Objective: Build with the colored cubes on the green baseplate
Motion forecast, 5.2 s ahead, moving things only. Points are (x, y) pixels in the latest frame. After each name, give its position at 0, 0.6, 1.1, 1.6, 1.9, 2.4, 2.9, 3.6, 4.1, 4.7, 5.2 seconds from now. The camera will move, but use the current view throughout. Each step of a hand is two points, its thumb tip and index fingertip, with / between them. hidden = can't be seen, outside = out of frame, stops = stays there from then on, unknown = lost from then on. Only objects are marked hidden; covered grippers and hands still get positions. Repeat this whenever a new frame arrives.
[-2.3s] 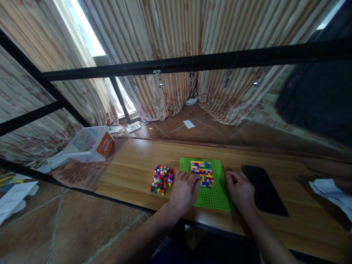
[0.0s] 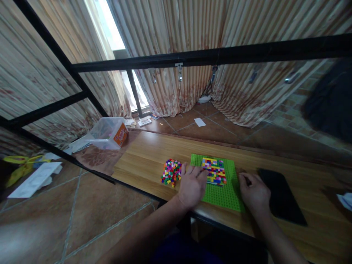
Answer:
left hand: (205, 178)/(209, 173) (181, 167)/(182, 168) (190, 165)/(193, 168) (194, 167)/(193, 168) (190, 168)/(194, 171) (182, 171)/(185, 171) (208, 177)/(210, 179) (213, 180)/(215, 182) (216, 177)/(217, 179) (215, 179)/(215, 181) (214, 186)/(217, 181)

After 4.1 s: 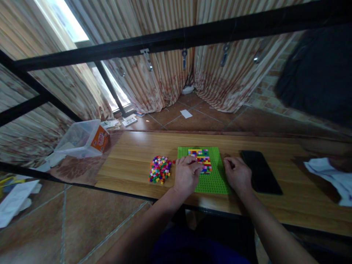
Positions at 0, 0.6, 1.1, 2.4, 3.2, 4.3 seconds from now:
small red cube: (174, 161) (174, 161) (174, 161) (193, 165) hidden hidden
left hand: (202, 167)/(204, 169) (201, 169)/(202, 171) (201, 176)/(204, 170) (191, 169)/(194, 167) (199, 168)/(200, 169) (197, 173)/(202, 165)

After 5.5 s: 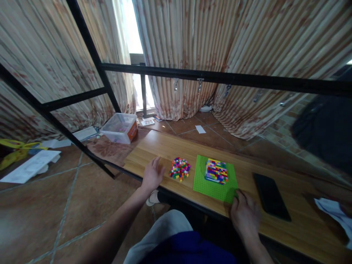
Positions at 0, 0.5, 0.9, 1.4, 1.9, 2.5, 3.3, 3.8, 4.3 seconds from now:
small yellow cube: hidden hidden hidden (192, 173) (226, 180) (225, 176) hidden hidden hidden
left hand: (163, 168)/(161, 158) (185, 183)/(180, 160) (181, 180)/(178, 158) (181, 181)/(179, 158) (180, 179)/(179, 158) (180, 177)/(178, 157) (180, 177)/(178, 157) (180, 181)/(179, 158) (179, 174)/(178, 157)
right hand: (235, 200)/(234, 192) (213, 195)/(210, 189) (187, 176)/(186, 174) (193, 174)/(189, 173) (227, 182)/(227, 180) (225, 176)/(225, 178) (225, 176)/(227, 178) (225, 178)/(230, 179) (183, 177)/(181, 176)

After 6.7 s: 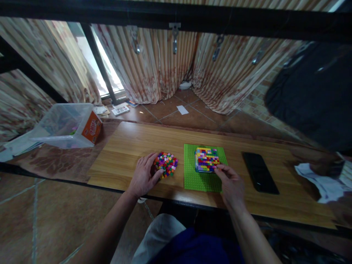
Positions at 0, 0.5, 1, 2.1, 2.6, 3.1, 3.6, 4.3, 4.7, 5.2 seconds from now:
small purple cube: hidden hidden hidden hidden (181, 174) (210, 172) (213, 168) hidden hidden hidden
right hand: (216, 168)/(217, 167) (219, 170)/(219, 170) (181, 170)/(176, 168) (176, 171)/(173, 171) (182, 174)/(178, 176) (213, 176)/(210, 174) (214, 171)/(212, 169) (216, 170)/(215, 168) (215, 168)/(214, 167) (202, 181)/(199, 177)

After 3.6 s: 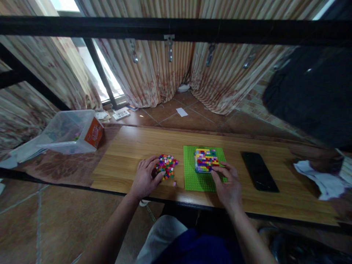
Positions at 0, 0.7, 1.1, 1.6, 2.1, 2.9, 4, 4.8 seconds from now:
small pink cube: (174, 183) (174, 183) (174, 183) (174, 183) (188, 177) (208, 167) hidden hidden
right hand: (214, 171)/(212, 170) (215, 170)/(214, 169) (215, 168)/(213, 167) (201, 181)/(199, 177) (174, 186)/(170, 187) (210, 169)/(208, 168) (211, 163)/(214, 158) (193, 170)/(189, 164)

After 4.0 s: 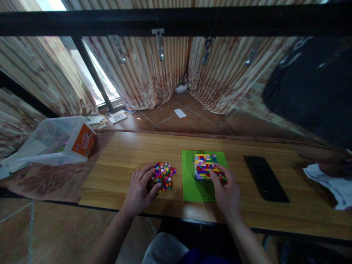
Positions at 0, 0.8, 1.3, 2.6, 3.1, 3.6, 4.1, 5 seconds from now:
small magenta cube: (174, 171) (174, 171) (174, 174) (211, 187) (207, 177) hidden hidden hidden
right hand: (213, 172)/(215, 165) (193, 183)/(187, 176) (176, 175)/(170, 173) (211, 188)/(212, 186) (209, 181)/(206, 177) (210, 177)/(218, 171) (209, 176)/(218, 168) (176, 198)/(174, 193)

